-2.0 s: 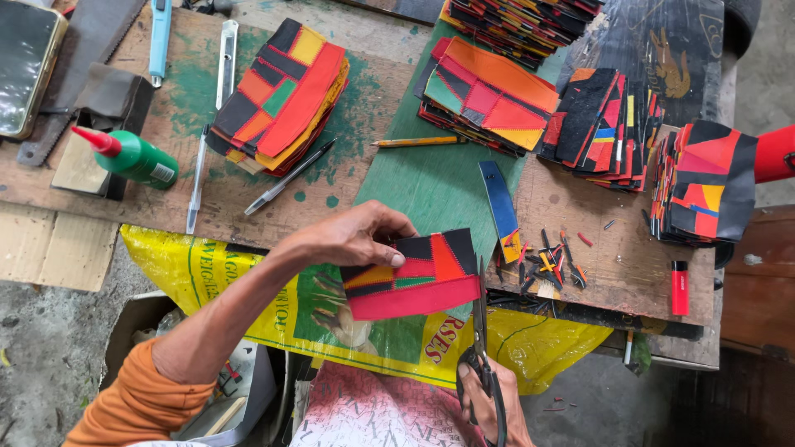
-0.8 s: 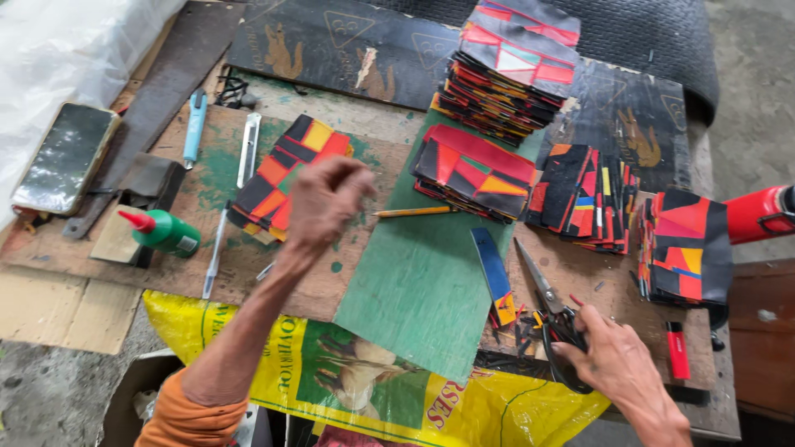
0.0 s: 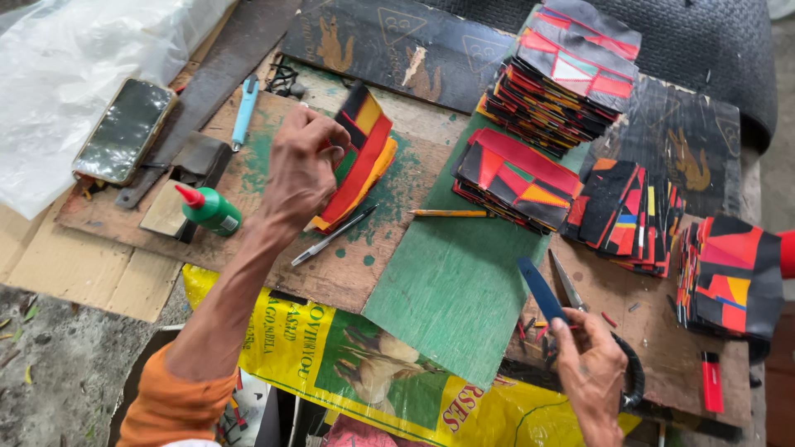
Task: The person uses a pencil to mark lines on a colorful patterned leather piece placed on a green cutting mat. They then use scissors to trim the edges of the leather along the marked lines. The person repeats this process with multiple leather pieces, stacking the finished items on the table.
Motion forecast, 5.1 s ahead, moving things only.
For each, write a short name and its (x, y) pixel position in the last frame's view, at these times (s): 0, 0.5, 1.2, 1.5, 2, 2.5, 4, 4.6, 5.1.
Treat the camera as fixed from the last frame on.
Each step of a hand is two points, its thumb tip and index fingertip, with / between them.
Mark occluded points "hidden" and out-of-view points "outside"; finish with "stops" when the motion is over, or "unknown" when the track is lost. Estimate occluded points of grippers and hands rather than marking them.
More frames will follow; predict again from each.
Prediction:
patchwork leather piece with orange-red band: (354, 149) (452, 276) (466, 292) (460, 287) stops
blue and yellow template strip: (547, 302) (607, 289) (488, 259) (486, 261) (491, 257) (491, 258) (483, 258) stops
left hand: (336, 152)/(344, 139) (439, 313)/(425, 275) (442, 259)/(463, 255) (441, 246)/(462, 245) (446, 252)/(462, 250) (446, 254)/(461, 251) (432, 254)/(445, 251) stops
right hand: (557, 320)/(565, 309) (618, 319)/(625, 305) (530, 309)/(542, 297) (481, 333)/(484, 311) (458, 330)/(474, 300) stops

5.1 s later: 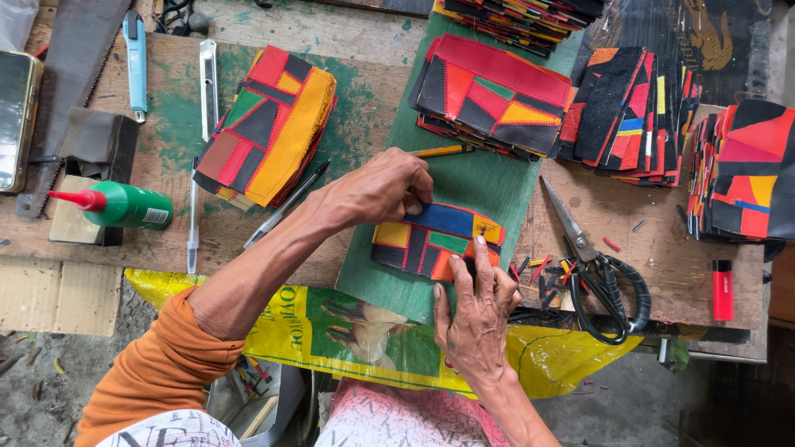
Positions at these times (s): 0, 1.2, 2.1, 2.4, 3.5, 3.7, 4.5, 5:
patchwork leather piece with orange-red band: (436, 245) (434, 246) (435, 247) (435, 246) (440, 245) (437, 248) (413, 227) (413, 228)
blue and yellow template strip: (451, 221) (447, 221) (447, 221) (447, 220) (450, 222) (468, 229) (412, 209) (411, 212)
yellow pencil: (432, 151) (432, 151) (432, 151) (432, 151) (459, 164) (491, 181) (535, 211) (537, 210)
left hand: (403, 209)/(420, 202) (402, 210)/(417, 202) (402, 211)/(419, 202) (400, 211)/(417, 203) (413, 174)/(420, 160) (495, 207)/(490, 195) (513, 230)/(517, 213) (518, 225)/(520, 212)
right hand: (439, 290)/(456, 256) (491, 250)/(479, 225) (494, 243)/(477, 228) (493, 243)/(478, 229) (446, 265)/(437, 214) (439, 264)/(437, 229) (431, 261)/(435, 229) (430, 265)/(436, 232)

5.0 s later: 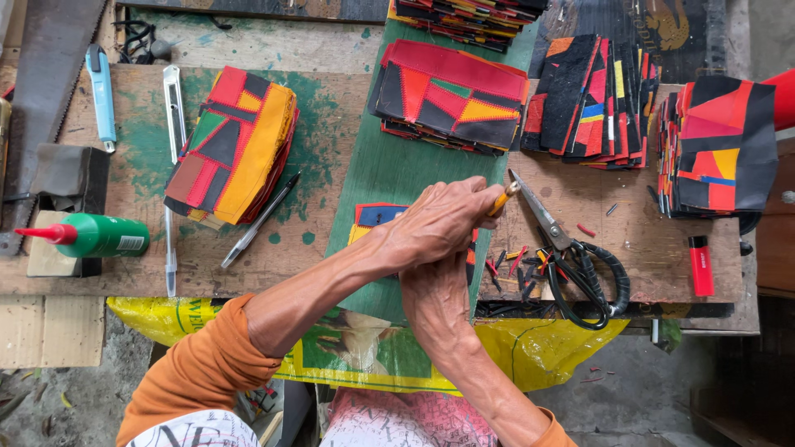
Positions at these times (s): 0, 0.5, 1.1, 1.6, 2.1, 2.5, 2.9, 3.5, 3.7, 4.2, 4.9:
patchwork leather piece with orange-red band: (391, 232) (391, 229) (398, 247) stops
blue and yellow template strip: (388, 216) (389, 212) (416, 219) (416, 219) (413, 223) (426, 225) (424, 223) (411, 221) stops
yellow pencil: (499, 202) (498, 204) (463, 180) (469, 194) (349, 196) (421, 165) (455, 174) (344, 191) (344, 190) (376, 185) (354, 215)
left hand: (489, 219)/(491, 205) (495, 228)/(485, 212) (472, 202)/(465, 188) (473, 214)/(467, 203) (365, 206)/(360, 196) (437, 186)/(434, 184) (463, 198)/(462, 192) (361, 200)/(355, 195) (359, 201)/(353, 194) (392, 197)/(386, 188) (360, 216)/(356, 208)
right hand: (412, 266)/(415, 233) (411, 264)/(412, 231) (413, 262)/(411, 228) (415, 263)/(411, 229) (421, 263)/(392, 216) (420, 267)/(397, 222) (422, 268)/(403, 224) (420, 264)/(390, 216) stops

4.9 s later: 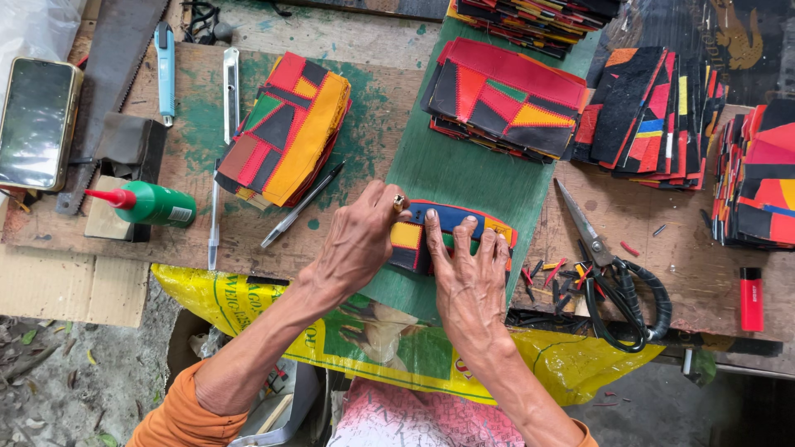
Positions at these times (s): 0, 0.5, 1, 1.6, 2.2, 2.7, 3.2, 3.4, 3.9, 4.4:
blue and yellow template strip: (453, 220) (454, 218) (456, 217) (459, 228) (461, 216) (453, 216) (490, 208) (516, 210) (514, 209) (527, 211)
yellow pencil: (399, 206) (396, 193) (403, 178) (418, 206) (514, 187) (516, 202) (373, 180) (383, 184) (400, 195) (471, 192)
left hand: (405, 208)/(402, 199) (399, 204)/(396, 197) (416, 198)/(412, 189) (429, 218)/(421, 210) (507, 214)/(502, 204) (493, 235)/(505, 226) (401, 192)/(403, 191) (405, 197)/(405, 198) (412, 209)/(412, 206) (484, 212)/(484, 207)
right hand: (454, 262)/(433, 212) (454, 261)/(434, 210) (453, 260)/(434, 211) (452, 265)/(435, 215) (434, 263)/(442, 226) (435, 264)/(440, 233) (511, 236)/(508, 209) (528, 241)/(536, 214) stops

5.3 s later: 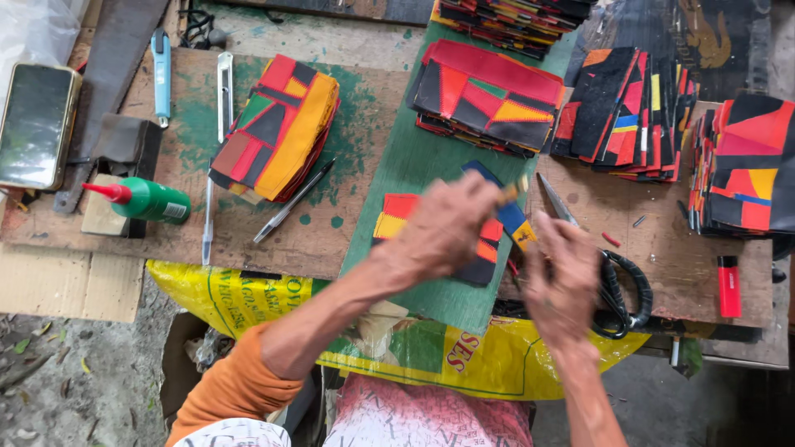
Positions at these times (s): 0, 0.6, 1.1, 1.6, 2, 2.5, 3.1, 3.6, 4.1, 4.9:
patchwork leather piece with orange-red band: (435, 240) (438, 249) (420, 234) (442, 250) (456, 258) (458, 259) (459, 279) (437, 254) (413, 310) (433, 320)
black-handled scissors: (584, 246) (588, 266) (555, 346) (495, 346) (500, 350) (501, 346) (499, 349) (521, 350) (493, 357) (507, 369)
yellow pencil: (507, 194) (392, 145) stops
left hand: (474, 215)/(487, 201) (417, 236)/(428, 214) (443, 263)/(446, 240) (473, 277)/(474, 264) (481, 285)/(484, 274) (472, 287)/(468, 271) (475, 309)/(481, 310) (430, 271)/(427, 236) (439, 304)/(450, 283) (414, 326)/(439, 287)
right hand: (533, 250)/(541, 220) (611, 333)/(618, 300) (506, 383)/(511, 380) (466, 372)/(463, 376) (468, 365)/(463, 378) (470, 360)/(467, 376) (473, 357)/(469, 379) (478, 373)/(486, 382) (463, 388)/(473, 384) (489, 391)/(486, 396)

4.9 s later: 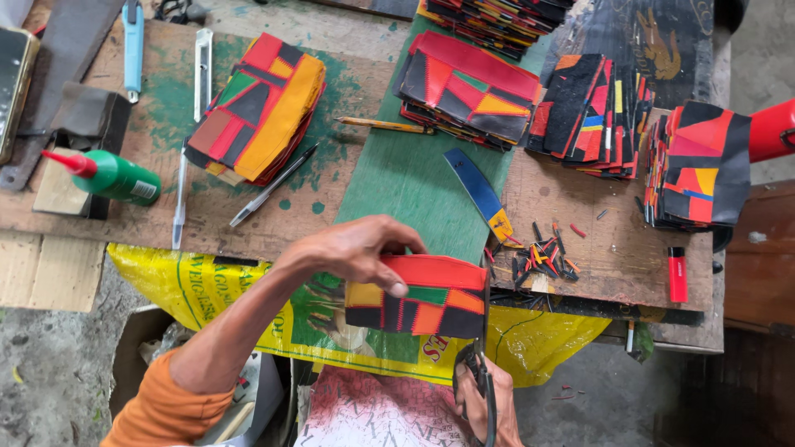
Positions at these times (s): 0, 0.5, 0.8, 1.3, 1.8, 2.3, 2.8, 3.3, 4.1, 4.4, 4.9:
patchwork leather piece with orange-red band: (417, 296) (446, 211) (456, 80) stops
patchwork leather piece with yellow band: (255, 106) (255, 106) (255, 106) (268, 101) (325, 120) (404, 221) (409, 226) (408, 223) (406, 226) stops
black-handled scissors: (482, 348) (556, 327) (568, 252) (561, 236) stops
blue and yellow template strip: (481, 195) (481, 195) (481, 195) (481, 195) (477, 195) (507, 194) (436, 186) (427, 193) (425, 191) (420, 191) (410, 195)
left hand: (400, 301)/(422, 266) (413, 183)/(420, 154) (393, 21)/outside (272, 102)/(241, 39) (299, 109)/(284, 78) (352, 227)/(350, 208) (412, 195)/(427, 180) (395, 195)/(407, 185) (396, 196)/(406, 187) (377, 199)/(386, 183) (359, 198)/(377, 192)
right hand: (464, 371)/(461, 377) (525, 344)/(544, 365) (553, 290)/(606, 283) (556, 281)/(586, 270) (499, 242)/(511, 221) (534, 228)/(542, 211) (505, 225)/(506, 216) (432, 273)/(430, 234) (431, 275)/(429, 226) (430, 275)/(429, 227) (430, 282)/(428, 231)

